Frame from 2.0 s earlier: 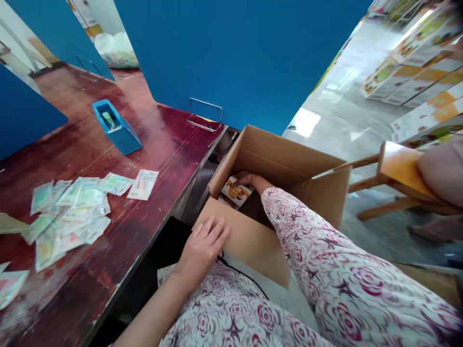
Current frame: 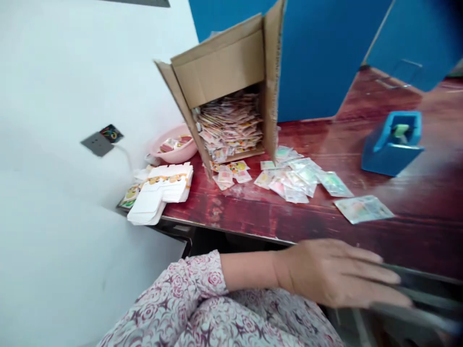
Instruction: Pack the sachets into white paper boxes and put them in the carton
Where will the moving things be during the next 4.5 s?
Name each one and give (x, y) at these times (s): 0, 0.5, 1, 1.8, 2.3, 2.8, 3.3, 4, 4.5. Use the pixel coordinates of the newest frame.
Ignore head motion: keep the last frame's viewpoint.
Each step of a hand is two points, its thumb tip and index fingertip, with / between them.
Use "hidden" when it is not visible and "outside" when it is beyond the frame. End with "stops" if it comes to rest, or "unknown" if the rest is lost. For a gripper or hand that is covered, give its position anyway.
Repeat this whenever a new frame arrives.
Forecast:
white paper box with orange band: (165, 181) (160, 185) (150, 176) (198, 228) (191, 223) (204, 214) (198, 236) (216, 209) (224, 209)
left hand: (312, 258)/(332, 254) (165, 186)/(150, 173) (151, 184)/(135, 170) (198, 228)/(198, 203) (192, 208)/(200, 202) (194, 206)/(209, 202) (189, 215)/(210, 201) (213, 221)/(186, 179) (217, 195)/(201, 174)

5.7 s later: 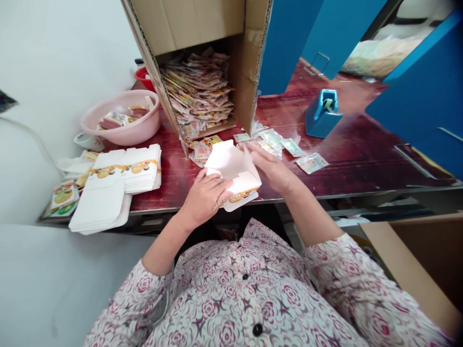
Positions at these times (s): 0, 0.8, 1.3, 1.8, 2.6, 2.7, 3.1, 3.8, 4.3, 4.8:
white paper box with orange band: (233, 176) (234, 182) (233, 183) (229, 181) (167, 197) (166, 195) (166, 177) stops
left hand: (231, 192)/(235, 183) (232, 193)/(201, 157) (229, 194)/(199, 157) (219, 190)/(193, 159) (144, 210)/(111, 184) (144, 198)/(135, 184) (143, 178)/(145, 173) (213, 192)/(216, 174) (216, 184)/(218, 185) (218, 187)/(222, 186)
right hand: (247, 156)/(240, 145) (229, 175)/(220, 165) (230, 171)/(222, 161) (246, 146)/(240, 150) (192, 210)/(195, 218) (181, 200)/(181, 205) (203, 155)/(200, 155) (221, 161)/(215, 161) (206, 150)/(215, 149) (214, 172)/(214, 181)

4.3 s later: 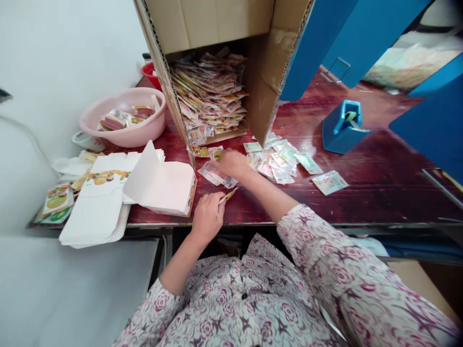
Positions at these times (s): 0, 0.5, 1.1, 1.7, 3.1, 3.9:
thick stack of sachets: (228, 196) (224, 199) (228, 202) (233, 205) stops
right hand: (213, 159)/(222, 157) (222, 188)/(221, 196) (230, 189)/(222, 191) (235, 169)/(226, 169) (221, 160)/(218, 158) (211, 159)/(207, 161)

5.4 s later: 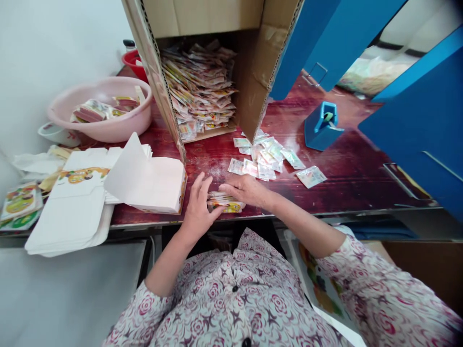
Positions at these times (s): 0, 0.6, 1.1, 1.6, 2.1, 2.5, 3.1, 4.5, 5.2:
left hand: (221, 204)/(214, 181) (225, 208)/(224, 195) (224, 206)/(223, 191) (224, 206)/(210, 172) (225, 207)/(221, 181) (224, 208)/(222, 188) (225, 208)/(219, 180) (226, 211)/(228, 192) (227, 210)/(227, 194)
right hand: (220, 186)/(225, 197) (243, 163)/(242, 170) (240, 168)/(240, 165) (222, 180)/(224, 191) (241, 169)/(233, 168) (295, 158)/(291, 154) (227, 185)/(222, 191) (194, 90)/(197, 93) (233, 153)/(227, 152)

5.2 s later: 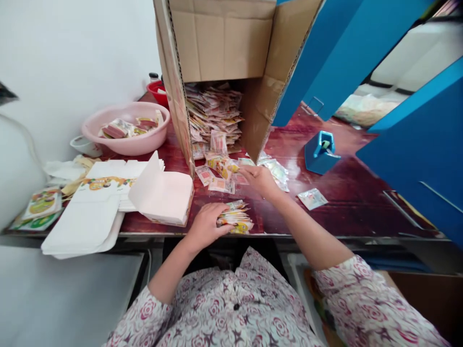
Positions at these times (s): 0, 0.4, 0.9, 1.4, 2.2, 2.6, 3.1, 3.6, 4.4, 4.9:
white paper box with orange band: (168, 198) (168, 198) (168, 198) (168, 198) (168, 198) (168, 198) (168, 198) (168, 198) (175, 209) (179, 205)
thick stack of sachets: (236, 218) (236, 219) (235, 217) (235, 217) (234, 216) (235, 216) (233, 215) (223, 218) (166, 177) (175, 197)
left hand: (231, 225)/(232, 210) (231, 227)/(231, 212) (231, 227)/(232, 205) (231, 229)/(229, 211) (230, 227)/(225, 198) (231, 227)/(226, 200) (230, 226)/(222, 193) (213, 227)/(209, 206) (151, 198)/(154, 186) (155, 198)/(157, 187)
right hand: (238, 171)/(233, 170) (240, 187)/(235, 186) (234, 193)/(233, 203) (234, 194)/(234, 194) (228, 170)/(232, 159) (222, 172)/(226, 163) (227, 200)/(229, 207) (227, 228)/(222, 204) (155, 196)/(161, 167) (173, 209)/(177, 185)

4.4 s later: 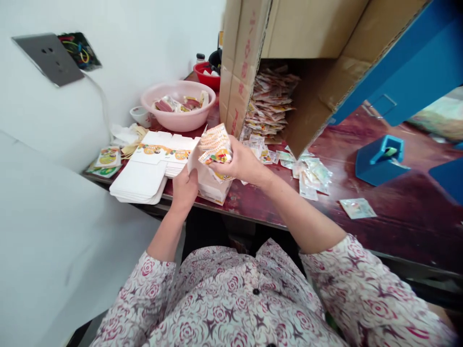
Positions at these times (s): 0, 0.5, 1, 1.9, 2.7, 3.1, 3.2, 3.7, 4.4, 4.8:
white paper box with orange band: (213, 183) (216, 181) (207, 174) stops
thick stack of sachets: (216, 149) (212, 173) (206, 173) (211, 176) stops
left hand: (195, 168)/(198, 158) (199, 169)/(199, 161) (192, 166)/(190, 159) (252, 193)/(253, 190) (254, 194)/(255, 196) (254, 193)/(255, 185) (255, 193)/(256, 188) (253, 196)/(257, 198) (255, 198)/(259, 196) (257, 200)/(260, 197)
right hand: (205, 164)/(210, 141) (210, 184)/(214, 163) (210, 172)/(203, 172) (260, 180)/(256, 184) (258, 176)/(259, 183) (251, 149)/(258, 145) (257, 147)/(259, 148) (260, 180)/(262, 190) (262, 154)/(261, 153) (250, 156)/(255, 150)

